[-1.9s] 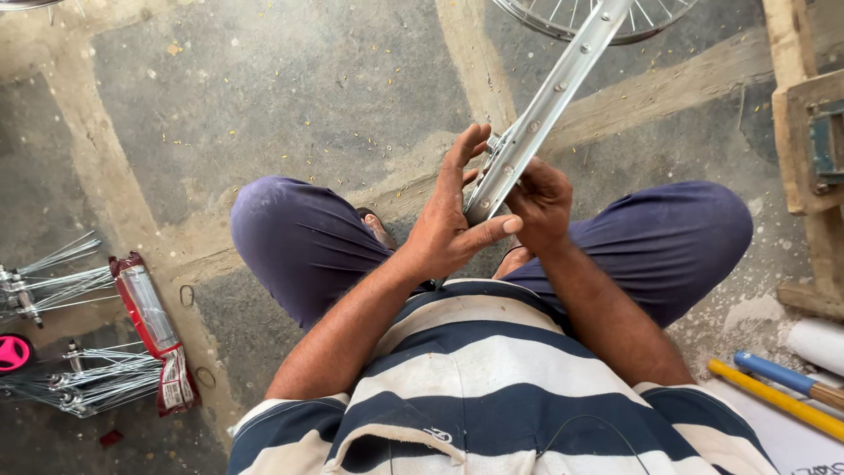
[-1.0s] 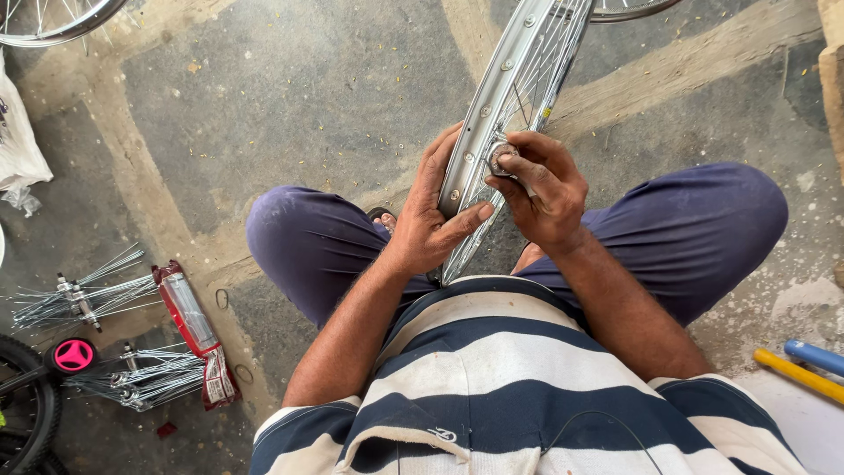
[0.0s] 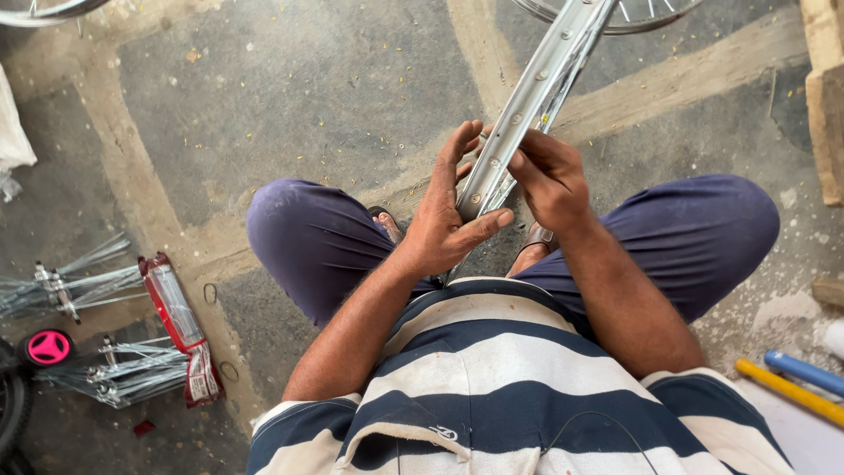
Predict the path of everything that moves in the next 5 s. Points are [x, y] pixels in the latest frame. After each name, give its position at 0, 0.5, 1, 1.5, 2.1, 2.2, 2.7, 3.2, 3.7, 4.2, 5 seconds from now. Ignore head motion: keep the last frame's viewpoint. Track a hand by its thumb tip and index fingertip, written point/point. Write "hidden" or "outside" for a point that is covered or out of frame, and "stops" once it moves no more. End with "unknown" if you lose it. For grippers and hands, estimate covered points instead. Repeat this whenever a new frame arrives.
small round metal spoke wrench: [521, 168] [526, 178] [528, 172] [528, 172] [528, 173] [528, 173] [520, 171] [512, 169] [503, 147] [505, 155] [522, 165]
left hand: [509, 220]/[464, 126] [512, 225]/[469, 126] [517, 222]/[473, 126] [514, 222]/[466, 129] [512, 229]/[470, 134] [515, 226]/[474, 133] [532, 164]/[501, 52] [483, 109]/[489, 53] [497, 206]/[468, 118] [498, 212]/[453, 115] [516, 232]/[468, 126]
right hand: [510, 157]/[494, 137] [495, 184]/[506, 157] [501, 161]/[528, 142] [484, 185]/[477, 154] [522, 183]/[519, 160] [526, 175]/[524, 143] [487, 189]/[502, 163] [500, 184]/[513, 167] [491, 168]/[511, 152] [507, 165]/[506, 140] [508, 152]/[495, 139]

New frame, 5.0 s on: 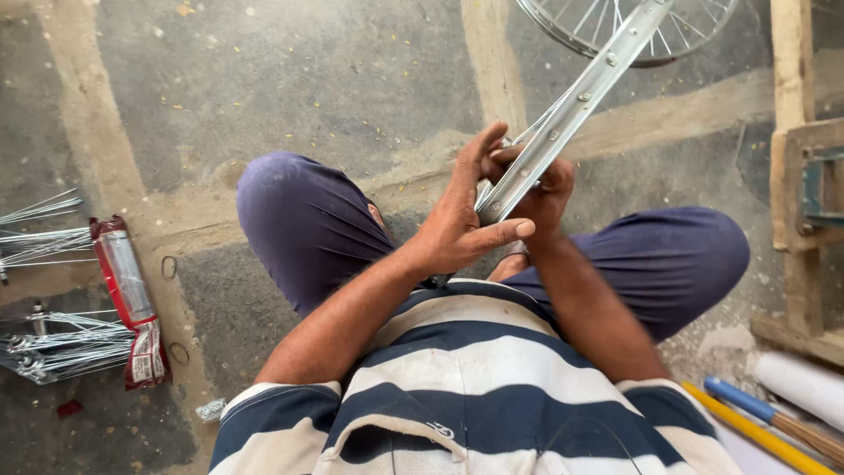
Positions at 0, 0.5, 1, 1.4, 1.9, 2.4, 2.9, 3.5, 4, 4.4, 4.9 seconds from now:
small round metal spoke wrench: [532, 172] [543, 179] [522, 175] [528, 180] [542, 175] [546, 183] [537, 174] hidden hidden hidden [536, 174]
left hand: [527, 234]/[490, 125] [525, 229]/[489, 123] [516, 219]/[479, 124] [520, 227]/[482, 129] [521, 229]/[482, 129] [526, 234]/[489, 133] [525, 226]/[496, 119] [523, 220]/[527, 129] [524, 224]/[493, 125] [523, 227]/[491, 123] [523, 225]/[486, 122]
right hand: [524, 156]/[513, 142] [500, 168]/[531, 166] [529, 181]/[543, 143] [496, 174]/[505, 142] [510, 165]/[532, 154] [537, 191]/[537, 154] [501, 181]/[532, 150] [537, 182]/[538, 158] [512, 191]/[518, 172] [517, 178]/[498, 154] [525, 181]/[528, 159]

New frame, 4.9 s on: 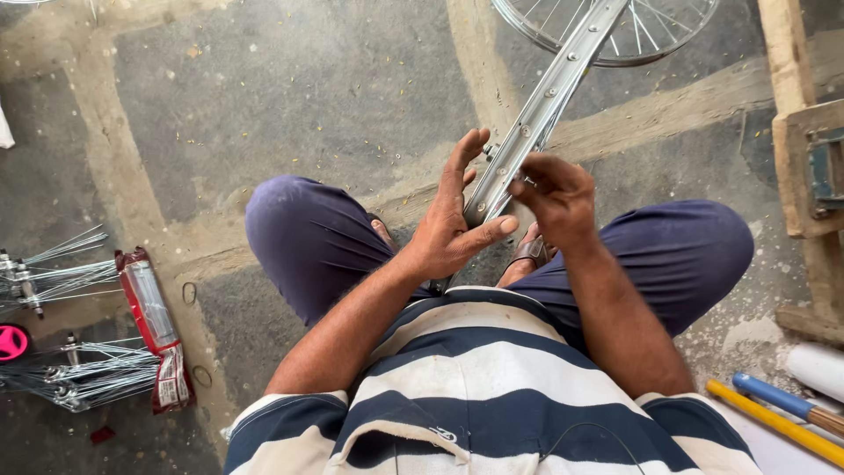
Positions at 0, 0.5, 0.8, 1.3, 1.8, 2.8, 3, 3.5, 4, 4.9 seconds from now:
right hand: [514, 186]/[515, 164] [508, 193]/[513, 150] [489, 183]/[513, 173] [512, 169]/[512, 147] [499, 178]/[520, 168] [523, 208]/[524, 168] [501, 196]/[520, 154] [498, 174]/[511, 146] [539, 202]/[517, 162] [509, 192]/[479, 176]

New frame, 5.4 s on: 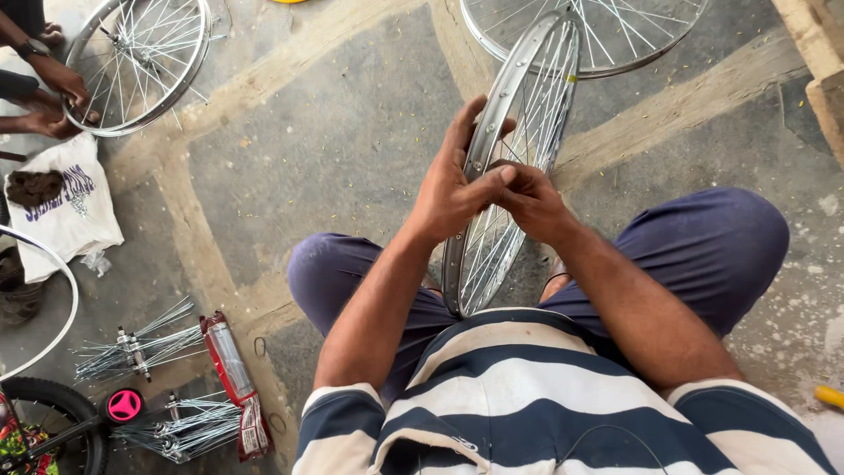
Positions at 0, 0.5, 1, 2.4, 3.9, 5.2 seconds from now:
silver spoked bicycle wheel: [512, 161] [522, 161] [518, 172] [529, 175] [529, 188] [531, 189]
small round metal spoke wrench: hidden hidden [498, 210] [547, 180] [541, 207] [539, 218]
left hand: [504, 177]/[478, 107] [507, 234]/[459, 161] [501, 246]/[447, 173] [504, 193]/[531, 181] [509, 197]/[526, 195] [501, 218]/[528, 206]
right hand: [496, 193]/[487, 191] [505, 185]/[494, 172] [493, 225]/[489, 204] [513, 199]/[524, 170] [492, 198]/[520, 184] [501, 220]/[514, 193]

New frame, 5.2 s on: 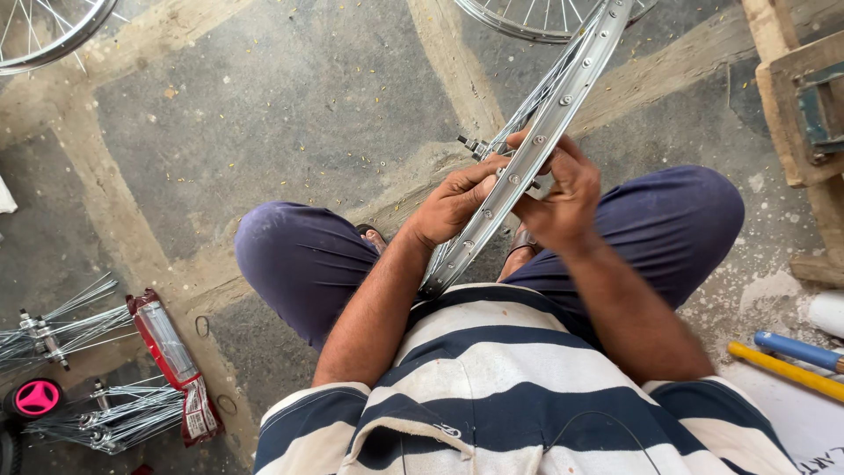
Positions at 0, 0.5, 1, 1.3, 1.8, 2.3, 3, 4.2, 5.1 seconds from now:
silver spoked bicycle wheel: [530, 152] [530, 147] [526, 153] [527, 155] [520, 152] [507, 142] [503, 126] [512, 127] [519, 139]
small round metal spoke wrench: [539, 185] [538, 181] [539, 188] [537, 184] [532, 177] [533, 182] [494, 153] hidden hidden
left hand: [495, 183]/[522, 171] [491, 166]/[515, 149] [487, 180]/[518, 179] [505, 163]/[523, 183] [450, 145]/[524, 149] [539, 170]/[515, 60] [481, 215]/[459, 132] [490, 237]/[452, 143] [488, 244]/[457, 150]
right hand: [497, 187]/[513, 156] [492, 185]/[505, 146] [513, 194]/[510, 164] [518, 199]/[507, 142] [469, 170]/[507, 139] [498, 171]/[512, 154] [498, 155]/[497, 135] [468, 166]/[473, 142] [476, 181]/[478, 152]

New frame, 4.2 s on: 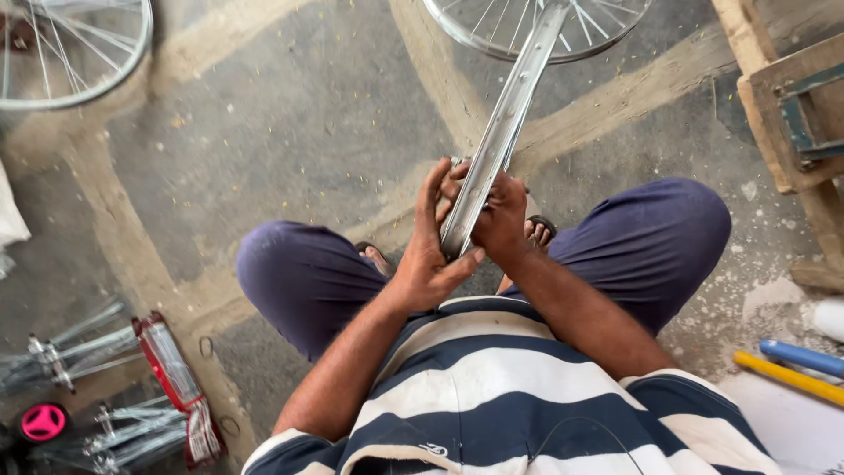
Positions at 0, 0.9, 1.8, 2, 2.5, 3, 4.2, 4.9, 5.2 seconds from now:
silver spoked bicycle wheel: [493, 156] [501, 167] [495, 165] [493, 172] [497, 169] [504, 168] [493, 168] [489, 162] [479, 169]
small round metal spoke wrench: hidden hidden hidden hidden [509, 206] [508, 206] [499, 205] [489, 203] [498, 172]
left hand: [474, 258]/[438, 170] [472, 265]/[443, 176] [473, 264]/[444, 174] [470, 269]/[443, 176] [473, 276]/[442, 178] [479, 270]/[449, 177] [478, 268]/[438, 175] [495, 237]/[458, 136] [485, 215]/[467, 123]
right hand: [453, 191]/[458, 169] [462, 206]/[464, 179] [468, 206]/[471, 184] [486, 219]/[463, 193] [476, 222]/[488, 196] [476, 214]/[491, 183] [477, 216]/[485, 193] [479, 224]/[478, 193] [493, 193]/[509, 163]

